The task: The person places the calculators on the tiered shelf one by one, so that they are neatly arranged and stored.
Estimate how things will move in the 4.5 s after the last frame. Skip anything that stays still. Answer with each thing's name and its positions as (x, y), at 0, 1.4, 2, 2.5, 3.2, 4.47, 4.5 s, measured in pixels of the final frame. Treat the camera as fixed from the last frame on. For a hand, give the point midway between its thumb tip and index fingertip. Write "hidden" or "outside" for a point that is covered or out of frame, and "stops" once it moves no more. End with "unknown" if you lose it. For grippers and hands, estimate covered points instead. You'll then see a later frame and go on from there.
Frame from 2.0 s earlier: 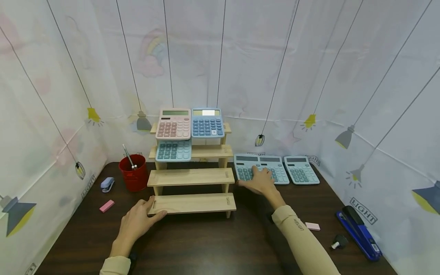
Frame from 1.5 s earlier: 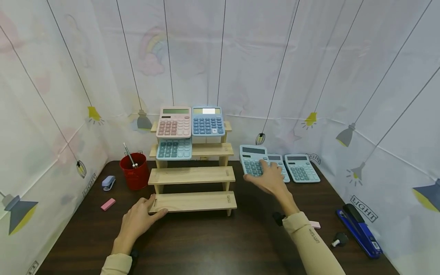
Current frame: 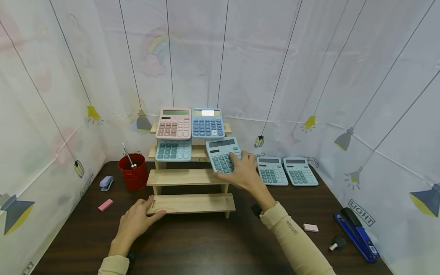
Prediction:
light teal calculator: (224, 155) (210, 153) (208, 149) stops
right hand: (229, 163) (219, 159) (225, 155) (225, 155) (241, 152) (276, 172) (275, 172)

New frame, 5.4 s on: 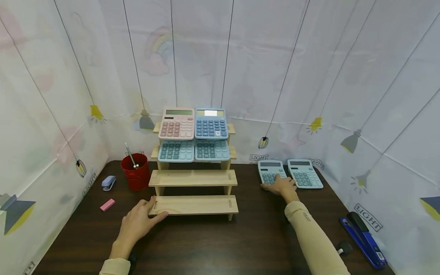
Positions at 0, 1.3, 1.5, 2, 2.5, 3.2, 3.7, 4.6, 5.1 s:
light teal calculator: (272, 173) (262, 183) (262, 184) (262, 185) (260, 181) (240, 182) (234, 182) (218, 180) (213, 178)
right hand: (277, 177) (268, 189) (269, 189) (269, 190) (267, 186) (249, 189) (244, 191) (229, 187) (221, 184)

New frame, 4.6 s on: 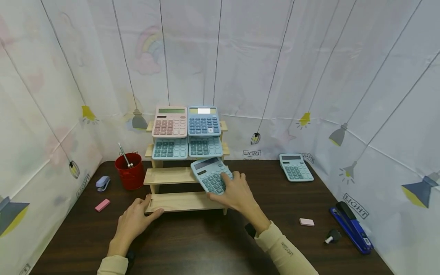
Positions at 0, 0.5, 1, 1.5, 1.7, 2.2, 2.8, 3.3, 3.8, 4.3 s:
light teal calculator: (212, 176) (207, 174) (192, 175) (175, 173) (170, 173) stops
right hand: (223, 183) (215, 180) (206, 183) (192, 182) (188, 180) (187, 180) (217, 175) (264, 170) (286, 166) (298, 172)

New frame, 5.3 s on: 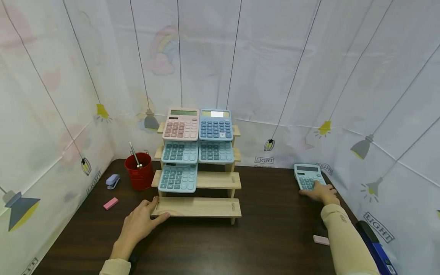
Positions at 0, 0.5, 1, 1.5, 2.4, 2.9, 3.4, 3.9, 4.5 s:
light teal calculator: (310, 177) (304, 183) (299, 185) (293, 185) (267, 190) (242, 192) (229, 189) (219, 184) (215, 180)
right hand: (314, 184) (311, 186) (308, 190) (301, 190) (276, 196) (255, 200) (243, 196) (230, 191) (226, 185)

